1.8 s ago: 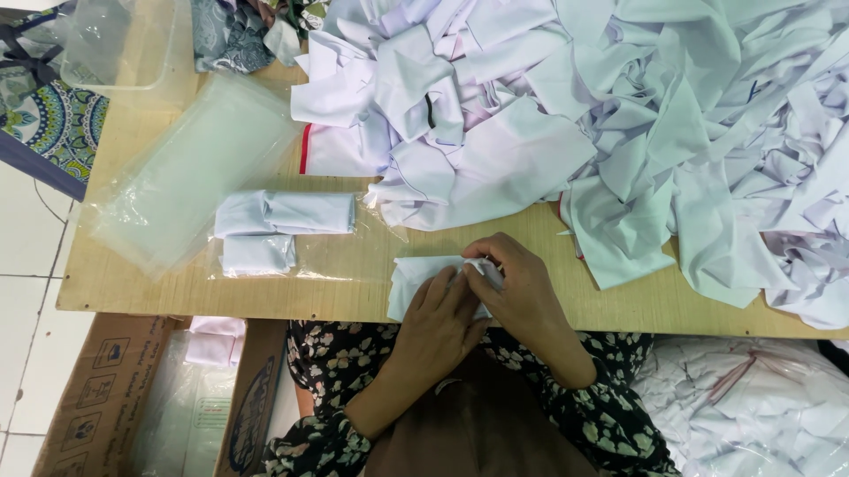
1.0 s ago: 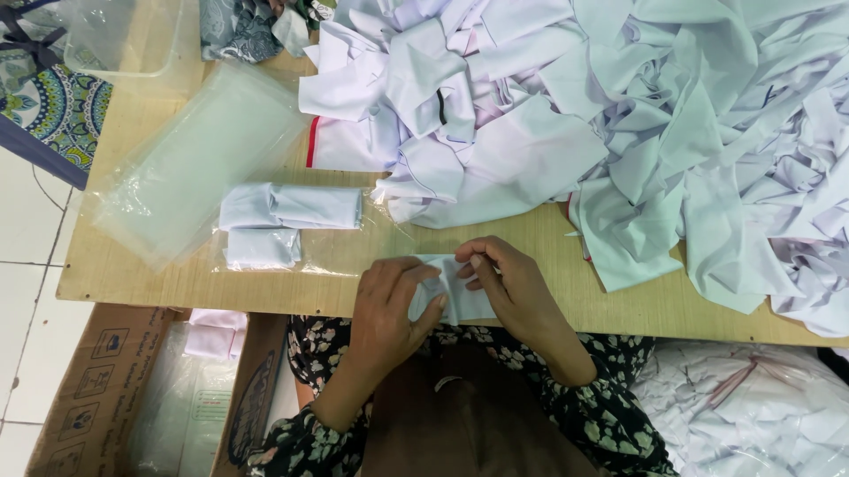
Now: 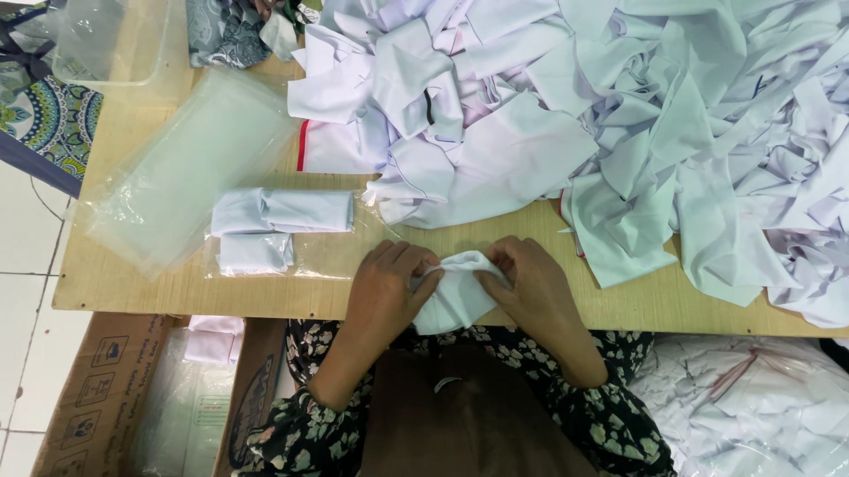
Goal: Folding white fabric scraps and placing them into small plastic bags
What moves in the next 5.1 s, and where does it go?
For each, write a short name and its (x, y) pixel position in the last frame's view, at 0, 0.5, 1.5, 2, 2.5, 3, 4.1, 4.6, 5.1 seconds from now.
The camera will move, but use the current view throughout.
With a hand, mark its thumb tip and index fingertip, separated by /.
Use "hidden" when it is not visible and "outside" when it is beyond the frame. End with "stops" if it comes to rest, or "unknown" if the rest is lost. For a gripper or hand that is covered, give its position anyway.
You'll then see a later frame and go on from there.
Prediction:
white fabric scrap: (455, 291) (480, 279) (482, 276) (481, 282) (482, 288) (489, 278) (487, 266) (485, 255) (487, 253)
left hand: (440, 272)/(435, 263) (458, 273)/(446, 267) (445, 286)/(465, 280) (459, 298)/(462, 285) (458, 292)/(458, 243) (470, 278)/(469, 250) (465, 268)/(465, 258) (472, 245)/(467, 226) (471, 240)/(469, 227)
right hand: (478, 273)/(488, 259) (480, 255)/(485, 246) (481, 307)/(484, 299) (495, 279)/(493, 266) (476, 279)/(486, 263) (492, 267)/(491, 238) (477, 296)/(492, 252) (468, 283)/(487, 235) (492, 244)/(499, 231)

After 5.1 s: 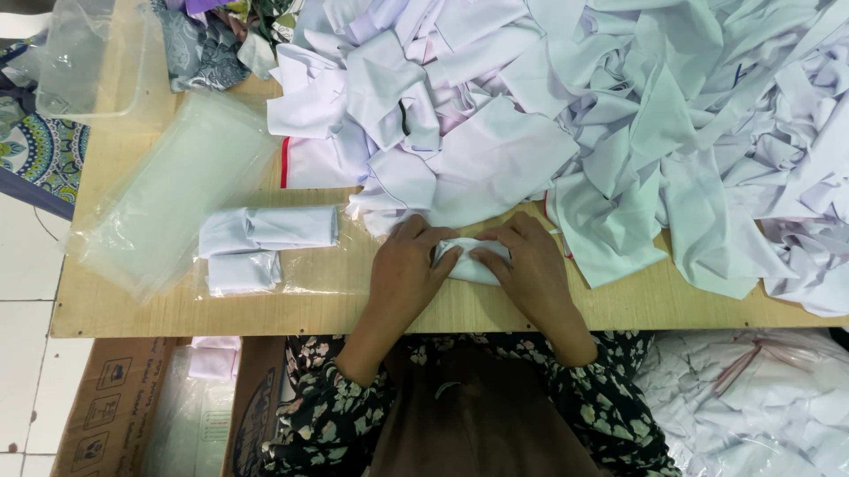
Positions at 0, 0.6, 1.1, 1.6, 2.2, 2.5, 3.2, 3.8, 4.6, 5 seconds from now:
white fabric scrap: (471, 260) (476, 258) (456, 263) (449, 272) (417, 275) (399, 272) (440, 247) (449, 275) (413, 294) (363, 297)
clear plastic bag of folded white fabric: (280, 249) (280, 249) (280, 249) (280, 249) (280, 249) (280, 249) (299, 255) (320, 265) (325, 271) (329, 275)
left hand: (454, 248)/(451, 235) (458, 268)/(451, 248) (458, 273)/(451, 270) (449, 276)/(443, 268) (416, 269)/(408, 269) (404, 279)/(393, 259) (396, 277)/(394, 279) (397, 285)/(395, 287) (414, 302)/(412, 300) (423, 314)/(423, 310)
right hand: (476, 250)/(483, 237) (473, 277)/(477, 246) (471, 279)/(476, 241) (471, 278)/(470, 258) (442, 287)/(429, 266) (426, 277)/(415, 258) (459, 256)/(454, 233) (475, 282)/(466, 266) (423, 300)/(422, 287) (421, 307)/(412, 297)

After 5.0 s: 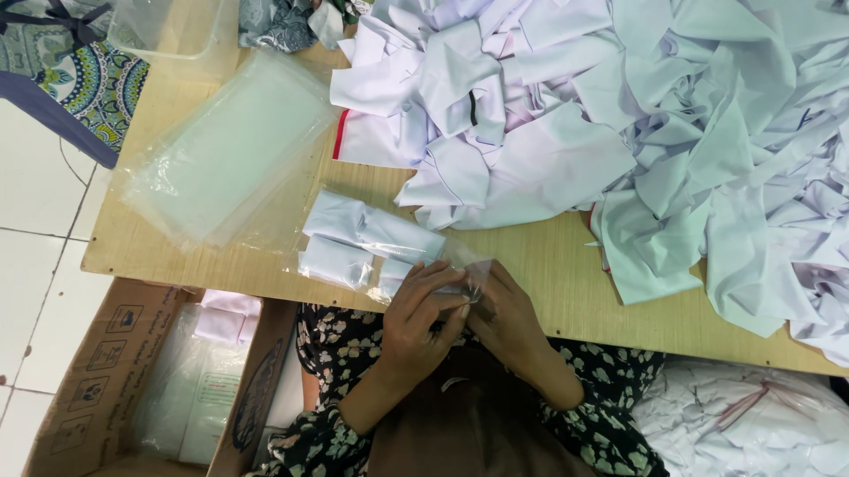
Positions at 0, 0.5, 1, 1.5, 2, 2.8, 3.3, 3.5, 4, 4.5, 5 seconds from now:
white fabric scrap: (405, 280) (391, 279) (399, 287) (379, 277) (366, 275) (557, 304) (566, 287) (555, 276) (535, 257) (533, 265) (536, 271)
clear plastic bag of folded white fabric: (379, 252) (379, 254) (378, 257) (378, 256) (372, 255) (519, 297) (548, 266) (603, 265) (519, 247) stops
left hand: (469, 303)/(470, 299) (472, 310)/(469, 306) (440, 334)/(415, 273) (439, 322)/(433, 282) (428, 313)/(431, 280) (491, 278)/(506, 275) (544, 265)/(537, 255) (572, 243)/(586, 242) (474, 313)/(481, 310) (460, 315)/(490, 303) (497, 278)/(501, 275)
right hand: (460, 298)/(454, 286) (463, 317)/(456, 316) (451, 334)/(441, 307) (443, 333)/(432, 309) (430, 338)/(429, 313) (544, 311)/(547, 286) (576, 259)/(572, 250) (616, 244)/(621, 252) (519, 322)/(516, 311) (527, 330)/(522, 318) (546, 284)/(549, 285)

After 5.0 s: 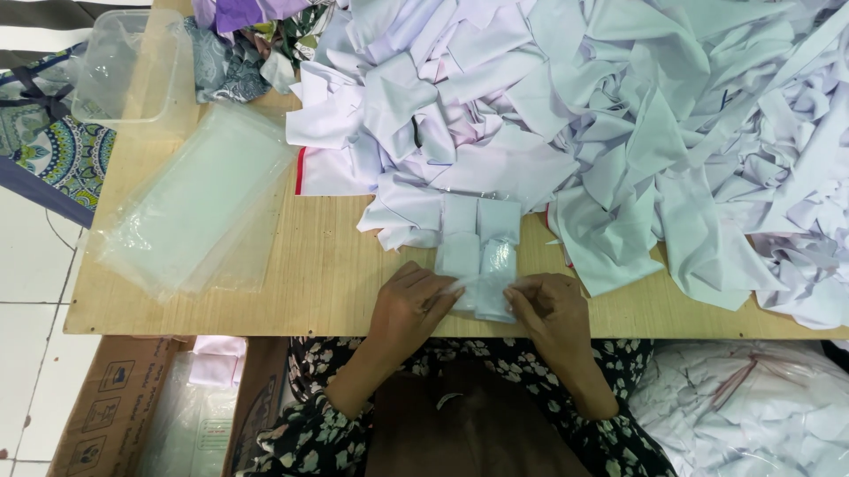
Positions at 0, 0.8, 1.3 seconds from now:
white fabric scrap: (496, 276) (493, 271) (499, 299)
clear plastic bag of folded white fabric: (478, 258) (475, 253) (480, 281)
left hand: (459, 288)/(462, 284) (452, 285)/(460, 274) (458, 326)/(459, 306)
right hand: (509, 287)/(513, 288) (495, 299)/(502, 281) (501, 332)/(508, 323)

